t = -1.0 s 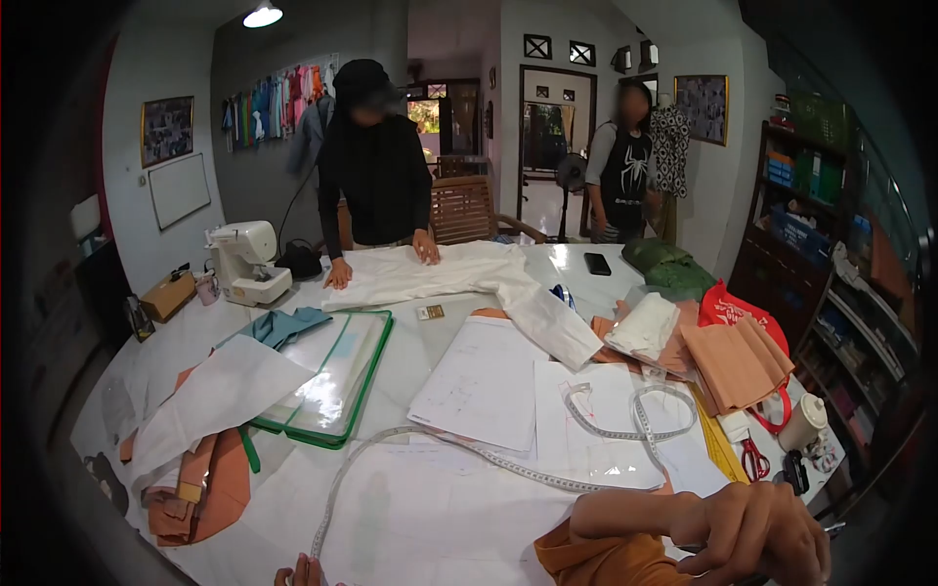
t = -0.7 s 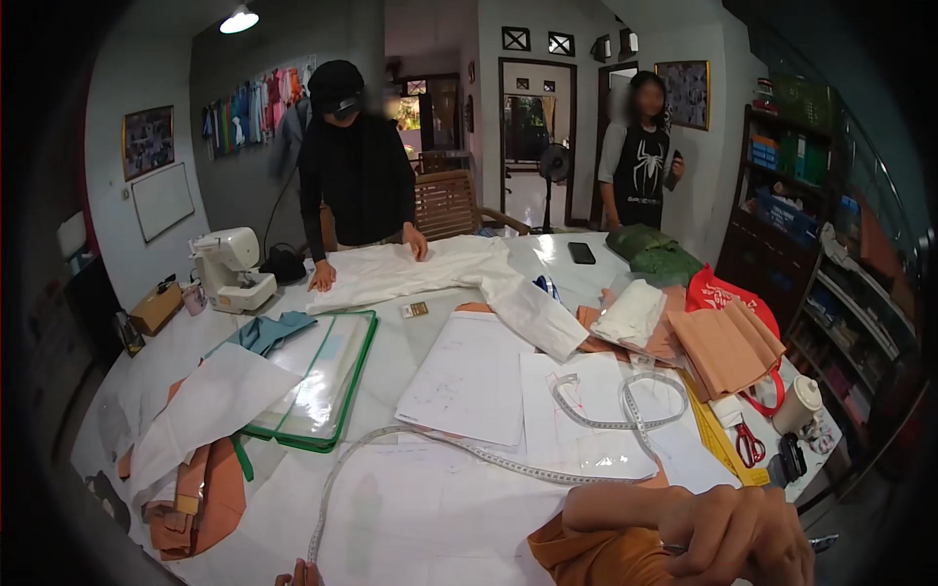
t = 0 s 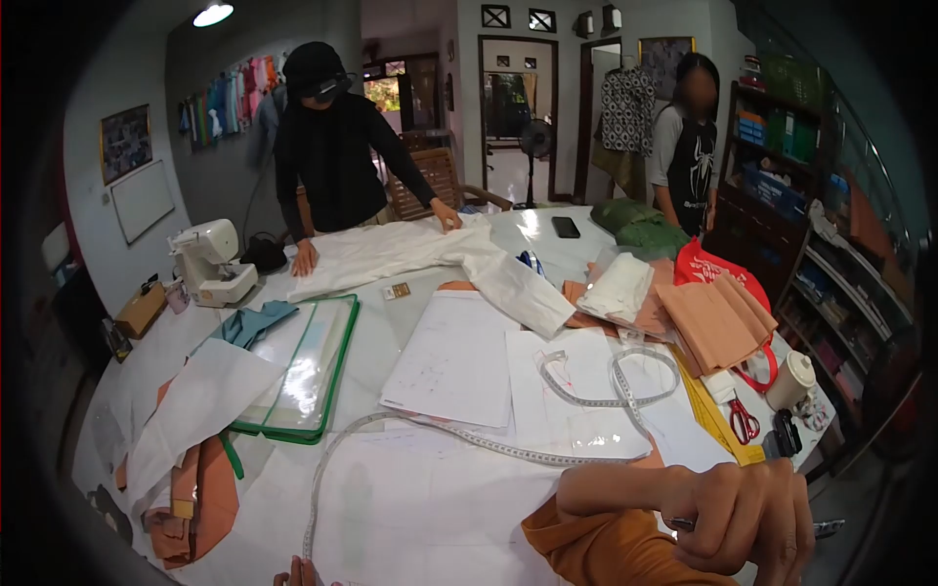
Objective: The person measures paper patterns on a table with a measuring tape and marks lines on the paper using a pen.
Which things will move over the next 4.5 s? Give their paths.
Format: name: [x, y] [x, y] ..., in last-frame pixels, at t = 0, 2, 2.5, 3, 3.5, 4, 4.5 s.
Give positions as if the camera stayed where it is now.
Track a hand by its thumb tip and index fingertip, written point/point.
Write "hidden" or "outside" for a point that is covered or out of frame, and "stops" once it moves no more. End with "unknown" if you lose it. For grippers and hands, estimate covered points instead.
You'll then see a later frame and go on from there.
black pen: [825, 529] hidden hidden hidden [788, 417] outside hidden

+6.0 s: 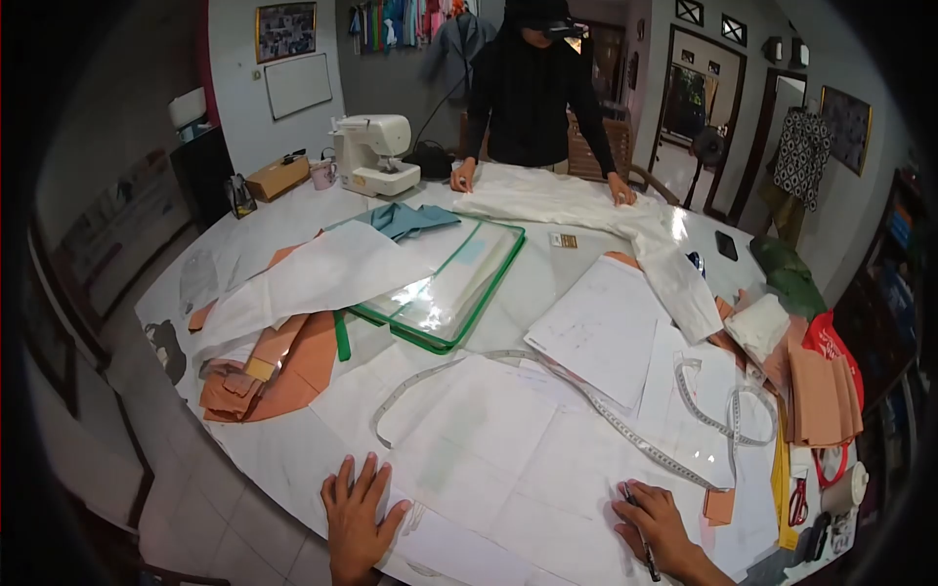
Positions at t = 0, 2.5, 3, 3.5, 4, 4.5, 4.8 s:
black pen: [642, 533] hidden hidden [473, 473] [463, 471] [417, 429] [437, 429]
white measuring tape: [639, 442] hidden hidden [644, 449] [607, 449] [528, 424] [568, 430]

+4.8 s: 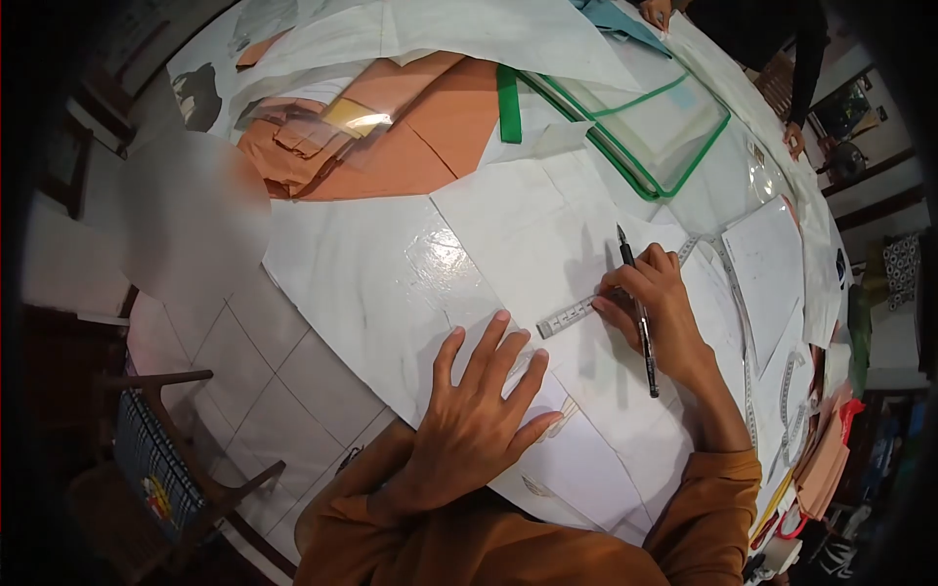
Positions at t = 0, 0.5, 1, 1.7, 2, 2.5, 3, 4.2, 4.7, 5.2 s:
black pen: [639, 312] [632, 321] [650, 300] [668, 247] [671, 245] [681, 256] stops
white measuring tape: [749, 384] [753, 399] [763, 398] [756, 411] [748, 409] [760, 412] stops
left hand: [557, 417]/[535, 363] [558, 411]/[544, 355] [553, 413]/[541, 355] [570, 414]/[567, 348] [564, 415]/[568, 354] [555, 423]/[560, 362] stops
right hand: [598, 306]/[607, 292] [593, 316]/[601, 301] [605, 302]/[619, 284] [645, 238]/[661, 231] [652, 243]/[667, 239] stops

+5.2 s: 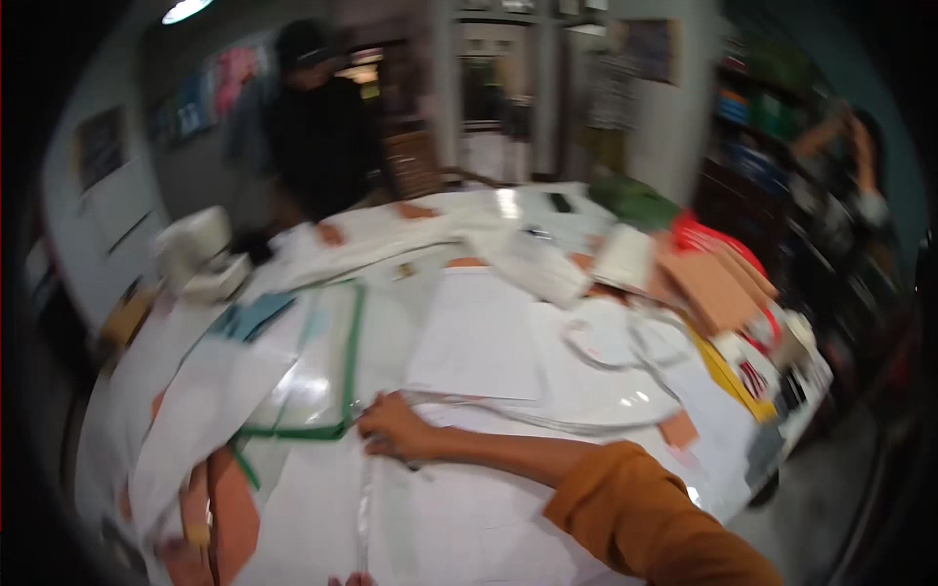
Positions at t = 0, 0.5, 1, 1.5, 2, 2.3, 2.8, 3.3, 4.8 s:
black pen: [387, 439] [387, 437] [385, 438] [388, 438] [381, 442] [386, 446] [381, 441] [380, 443] [386, 471]
left hand: outside/[364, 581] outside/[364, 576] outside/[369, 573] [367, 503]/[363, 486] [359, 501]/[368, 470] [367, 508]/[367, 468] [357, 503]/[370, 474] stops

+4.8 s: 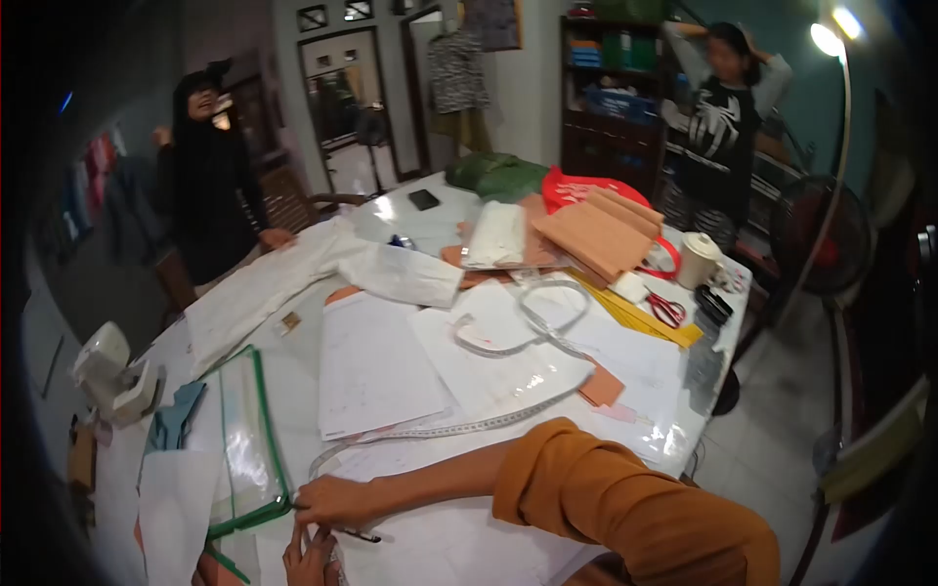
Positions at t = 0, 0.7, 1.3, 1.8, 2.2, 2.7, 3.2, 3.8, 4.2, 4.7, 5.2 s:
black pen: [340, 526] [327, 471] [333, 462] [329, 493] [329, 504] [328, 505] [330, 506] [327, 504] [326, 505] [330, 480] [330, 478]
white measuring tape: [484, 425] [477, 410] [465, 412] [487, 412] [490, 410] [489, 411] [479, 412] [437, 424] [423, 428] [459, 422] [463, 422]
left hand: [332, 565]/[330, 537] [334, 561]/[328, 535] [339, 564]/[328, 538] [339, 564]/[329, 538] [339, 563]/[330, 538] [344, 573]/[328, 539] outside/[333, 551] outside/[331, 553] stops
right hand: [322, 527]/[308, 520] [311, 474]/[306, 475] [314, 467]/[304, 471] [319, 495]/[306, 491] [316, 511]/[307, 501] [316, 512]/[306, 502] [317, 514]/[309, 503] [312, 509]/[301, 503] [310, 511]/[299, 504] [316, 477]/[298, 480] [313, 476]/[297, 477]

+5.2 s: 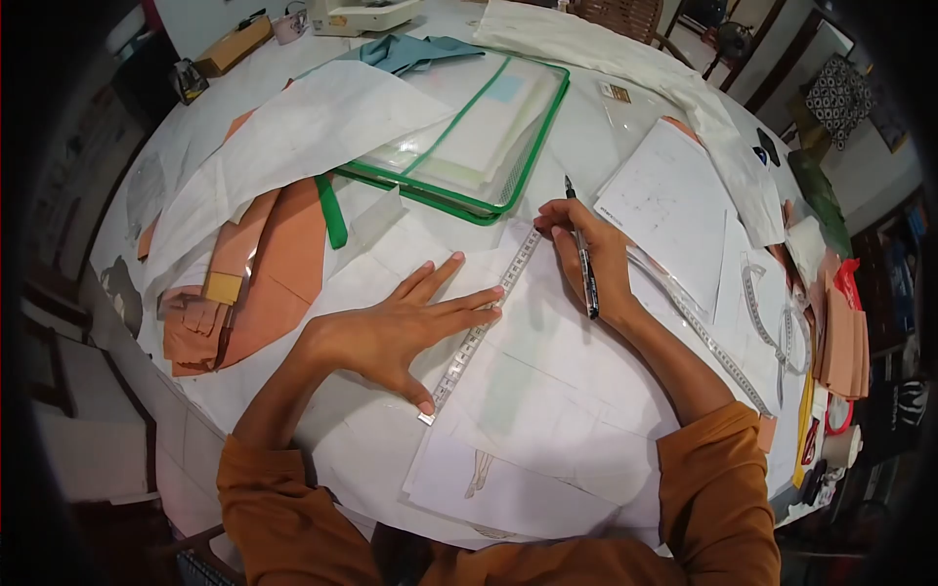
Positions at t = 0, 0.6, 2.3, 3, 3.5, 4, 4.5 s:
black pen: [582, 249] [570, 252] [762, 462] [764, 451] [787, 440] [781, 444] [774, 439]
white measuring tape: [706, 340] [715, 347] [708, 368] stops
left hand: [425, 419]/[497, 312] [429, 423]/[499, 314] [466, 461]/[400, 421] [445, 451]/[385, 423] [438, 458]/[406, 441] [426, 455]/[404, 431] [432, 462]/[407, 438]
right hand: [564, 229]/[549, 213] [555, 241]/[545, 215] [758, 443]/[765, 443] [758, 438]/[768, 436] [780, 432]/[793, 432] [781, 433]/[787, 440] [771, 431]/[776, 438]

